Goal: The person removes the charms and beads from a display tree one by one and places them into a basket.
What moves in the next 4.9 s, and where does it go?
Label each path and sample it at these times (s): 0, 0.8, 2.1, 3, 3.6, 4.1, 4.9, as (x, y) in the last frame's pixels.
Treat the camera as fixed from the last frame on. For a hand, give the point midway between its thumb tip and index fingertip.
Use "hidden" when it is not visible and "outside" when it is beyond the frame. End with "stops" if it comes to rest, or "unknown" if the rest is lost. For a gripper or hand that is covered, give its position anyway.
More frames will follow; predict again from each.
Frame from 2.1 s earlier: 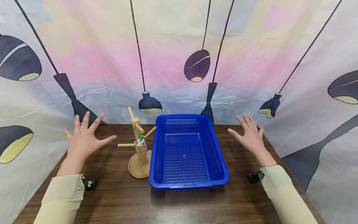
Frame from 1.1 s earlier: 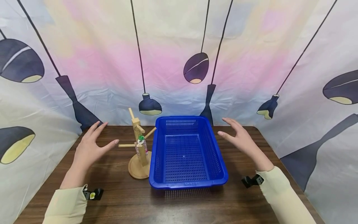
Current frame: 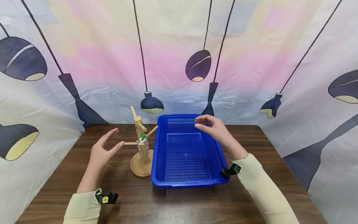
left hand: (116, 135) (120, 139) (125, 140) stops
right hand: (192, 123) (170, 124) (145, 125) (139, 125) stops

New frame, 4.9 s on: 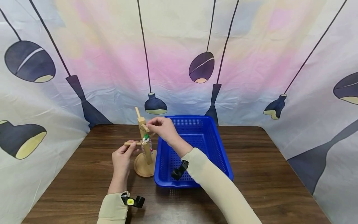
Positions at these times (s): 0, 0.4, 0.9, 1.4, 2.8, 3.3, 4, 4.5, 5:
green and white charm keychain: (147, 138) (148, 138) (148, 139) (149, 140) (151, 142) (151, 144) (159, 146) (167, 148) (176, 150)
right hand: (141, 126) (142, 126) (143, 127) (144, 128) (146, 131) (146, 132) (154, 134) (164, 137) (171, 141)

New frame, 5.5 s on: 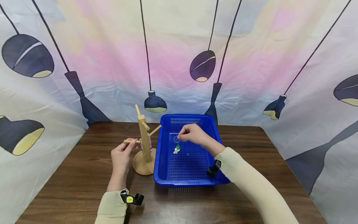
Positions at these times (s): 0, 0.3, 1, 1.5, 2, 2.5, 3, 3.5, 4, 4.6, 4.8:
right hand: (174, 138) (173, 137) (169, 140) (169, 140) (173, 138) (177, 139) (181, 140) (184, 141) stops

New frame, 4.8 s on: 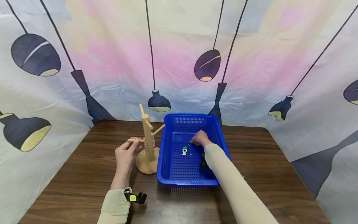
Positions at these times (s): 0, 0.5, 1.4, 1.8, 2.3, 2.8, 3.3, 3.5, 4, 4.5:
right hand: (187, 143) (186, 143) (185, 136) (181, 128) (174, 123) (166, 124) (161, 123) (158, 123) (157, 125) (158, 127)

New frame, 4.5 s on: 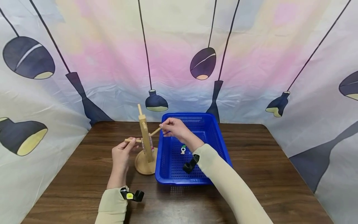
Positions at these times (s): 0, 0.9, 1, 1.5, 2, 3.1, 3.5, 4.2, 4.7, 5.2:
left hand: (130, 139) (132, 134) (132, 134) (133, 133) (136, 133) (139, 132) (139, 131) (123, 127) (119, 122) (121, 117)
right hand: (155, 127) (156, 133) (156, 134) (153, 140) (148, 145) (138, 148) stops

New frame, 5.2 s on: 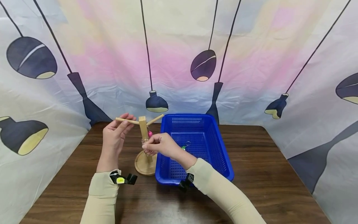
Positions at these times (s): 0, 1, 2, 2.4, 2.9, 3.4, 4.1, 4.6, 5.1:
right hand: (139, 148) (139, 147) (146, 140) (143, 142) (143, 142) (143, 142) (143, 144) stops

